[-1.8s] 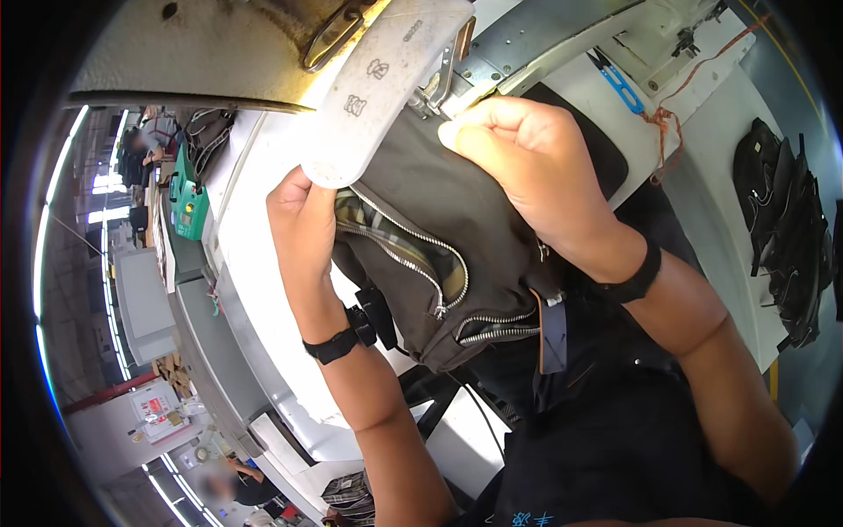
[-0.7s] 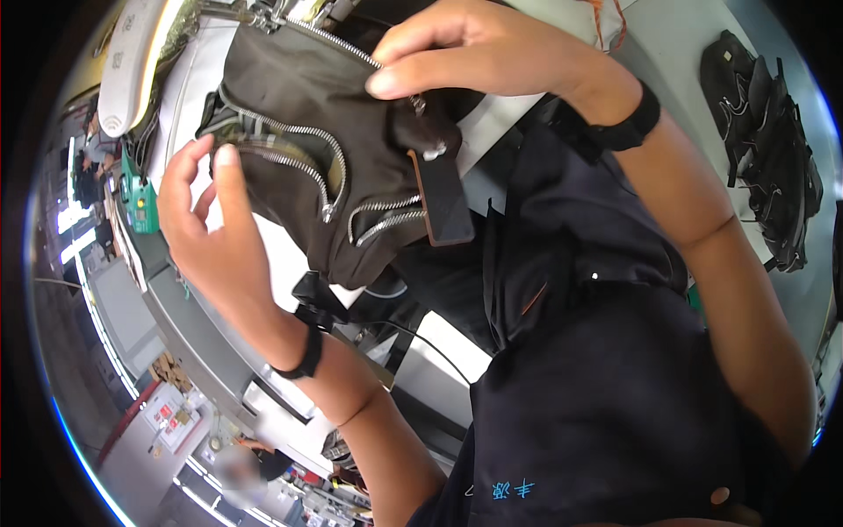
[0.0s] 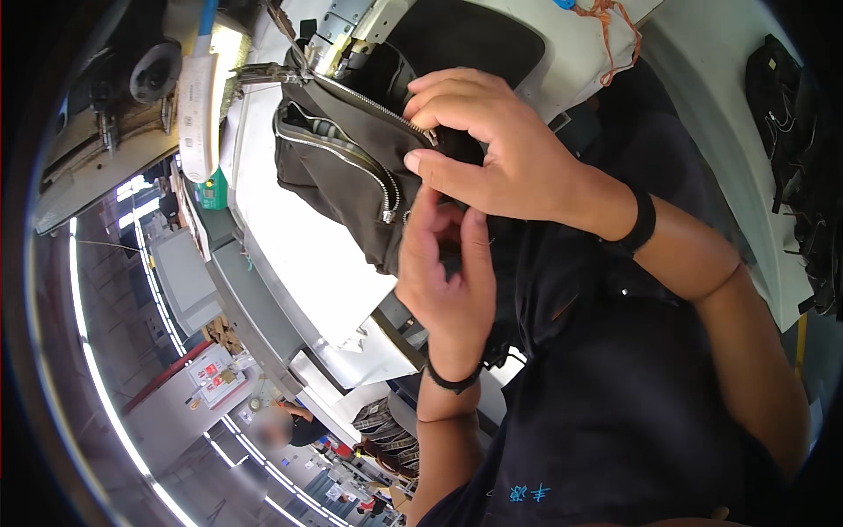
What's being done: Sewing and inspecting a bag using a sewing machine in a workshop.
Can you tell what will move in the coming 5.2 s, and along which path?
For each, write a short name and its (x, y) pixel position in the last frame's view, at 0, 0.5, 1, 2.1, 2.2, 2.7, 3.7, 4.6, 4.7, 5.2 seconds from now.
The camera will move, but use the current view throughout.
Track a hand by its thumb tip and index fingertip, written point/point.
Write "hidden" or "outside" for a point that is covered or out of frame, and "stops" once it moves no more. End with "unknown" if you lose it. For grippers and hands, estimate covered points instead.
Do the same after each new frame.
dark olive zippered bag with plaid lining: (362, 165) (352, 163) (358, 146) (405, 180) (407, 189) (404, 193) (403, 185) (414, 175) stops
left hand: (468, 209)/(432, 180) (463, 206)/(434, 181) (435, 197)/(383, 152) (390, 145)/(390, 120) (393, 151)/(388, 127) (398, 151)/(392, 124) (392, 129)/(395, 116) (409, 126)/(403, 114) (405, 132)/(400, 123) (405, 127)/(409, 117)
right hand: (419, 163)/(423, 137) (415, 178)/(415, 142) (431, 172)/(430, 143) (416, 152)/(426, 138) (420, 183)/(424, 138) (412, 148)/(419, 138) (425, 175)/(414, 117) (451, 154)/(448, 118) (456, 160)/(454, 119) (443, 163)/(439, 100)

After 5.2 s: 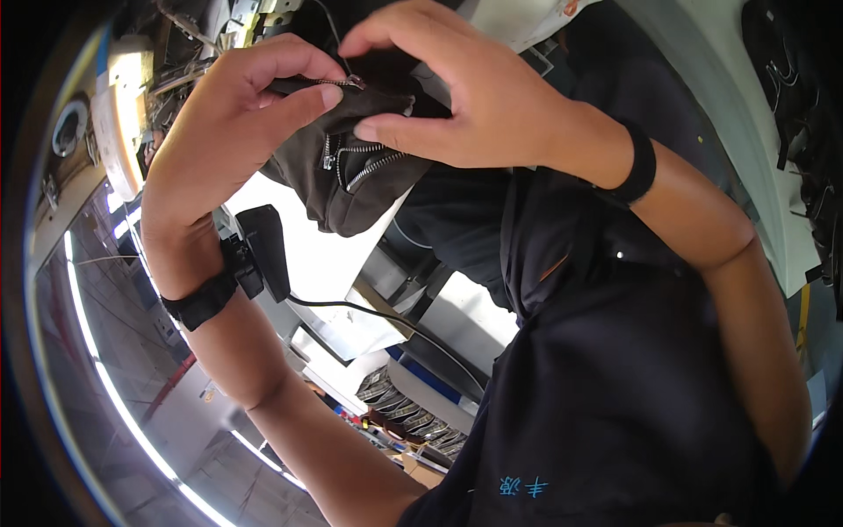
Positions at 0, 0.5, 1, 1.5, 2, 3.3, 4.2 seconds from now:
dark olive zippered bag with plaid lining: (345, 145) (348, 152) (333, 146) (291, 124) (278, 141) (276, 122) (249, 94)
left hand: (330, 93)/(337, 81) (320, 87)/(330, 67) (317, 115)/(286, 72) (359, 184)/(292, 158) (349, 175)/(323, 155) (317, 155)/(297, 153) (304, 114)/(272, 101)
right hand: (371, 124)/(358, 55) (345, 112)/(351, 87) (347, 127)/(355, 97) (352, 138)/(364, 114) (347, 143)/(346, 117) (292, 100)/(323, 85) (273, 78)/(294, 84)

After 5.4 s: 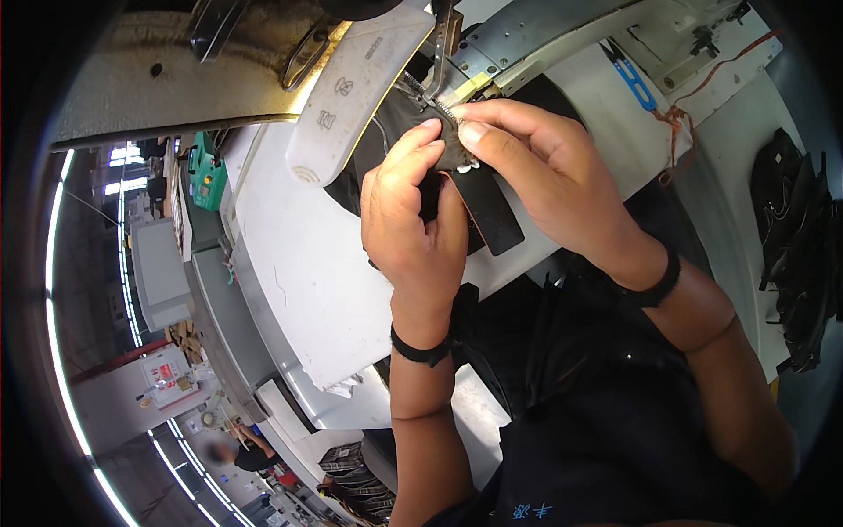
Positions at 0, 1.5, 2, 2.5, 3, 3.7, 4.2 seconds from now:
dark olive zippered bag with plaid lining: (415, 145) (446, 139) (445, 145) (457, 148) (462, 154) (465, 160) (471, 150)
left hand: (445, 173)/(436, 142) (457, 148)/(431, 124) (453, 158)/(425, 129) (452, 148)/(426, 127) (433, 133)/(405, 124) (342, 154)/(359, 134) (447, 134)/(425, 131)
right hand: (474, 137)/(452, 121) (495, 141)/(483, 119) (474, 138)/(450, 125) (500, 149)/(486, 142) (500, 134)/(493, 128) (520, 102)/(484, 68) (449, 42)/(424, 75)

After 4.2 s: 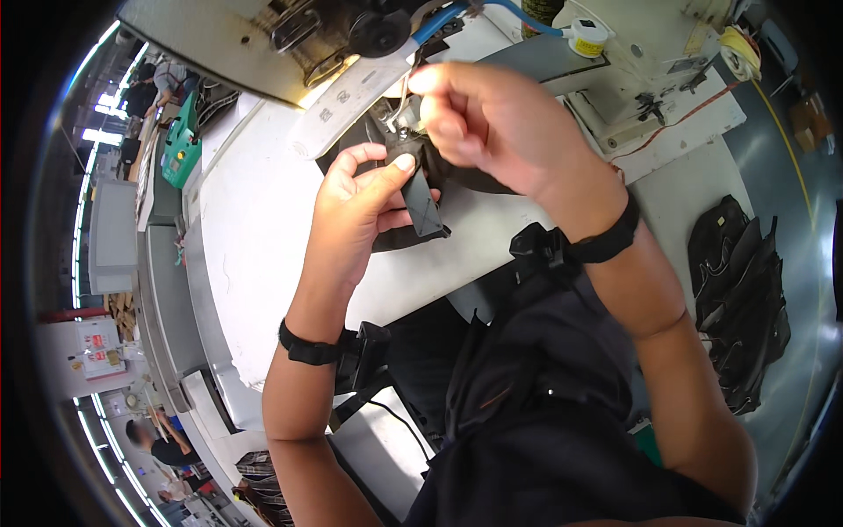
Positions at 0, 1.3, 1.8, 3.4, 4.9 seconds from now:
dark olive zippered bag with plaid lining: (421, 171) (431, 178) (452, 154) (455, 157) (459, 159)
left hand: (405, 155)/(389, 152) (396, 163)/(388, 139) (400, 185)/(407, 147) (399, 178)/(405, 139) (417, 184)/(412, 123)
right hand: (424, 82)/(399, 103) (457, 158)/(466, 160) (452, 99)/(490, 98) (427, 82)/(455, 87) (434, 72)/(444, 74)

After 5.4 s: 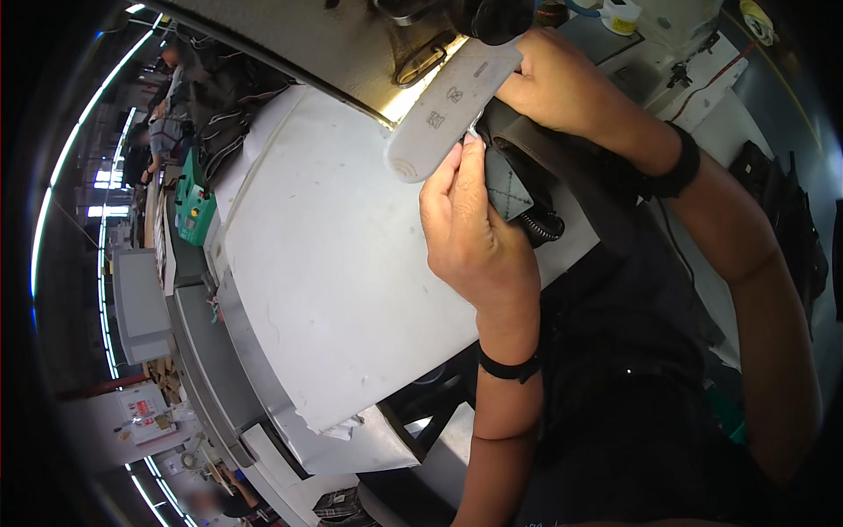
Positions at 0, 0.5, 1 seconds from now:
dark olive zippered bag with plaid lining: (533, 158) (525, 165) (497, 219)
left hand: (471, 175)/(474, 138) (481, 164)/(432, 149) (425, 143)/(383, 133)
right hand: (476, 73)/(502, 83) (489, 76)/(498, 73) (503, 180)/(521, 192)

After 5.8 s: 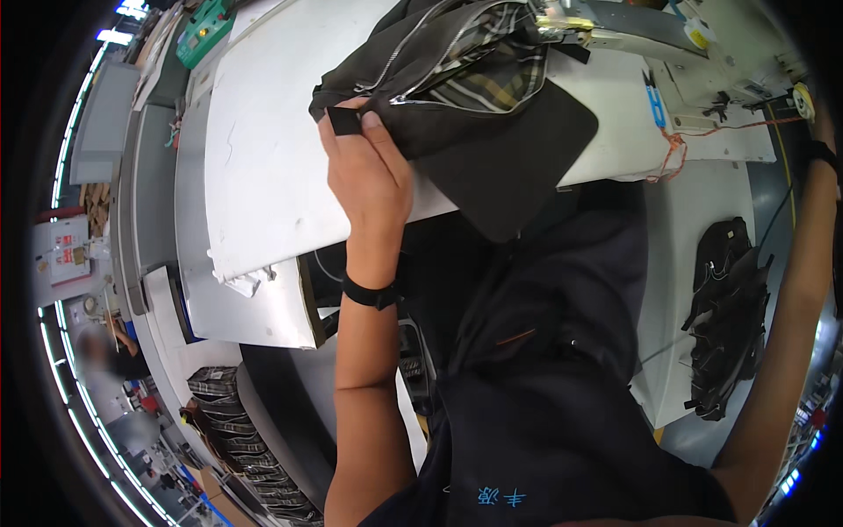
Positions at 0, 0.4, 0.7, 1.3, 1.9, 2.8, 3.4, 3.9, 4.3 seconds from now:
dark olive zippered bag with plaid lining: (454, 99) (456, 101) (457, 100) (467, 104) (456, 95) (464, 99) (310, 204) (438, 329) (460, 310)
blue thread snips: (655, 101) (655, 101) (649, 93) (639, 102) (457, 105) (652, 103) hidden hidden hidden
left hand: (367, 107)/(360, 95) (382, 122)/(379, 104) (394, 130)/(389, 107) (428, 141)/(411, 109) (428, 137)/(413, 112) (431, 137)/(409, 114) (154, 206)/(151, 182) (206, 226)/(248, 198) (302, 256)/(321, 236)

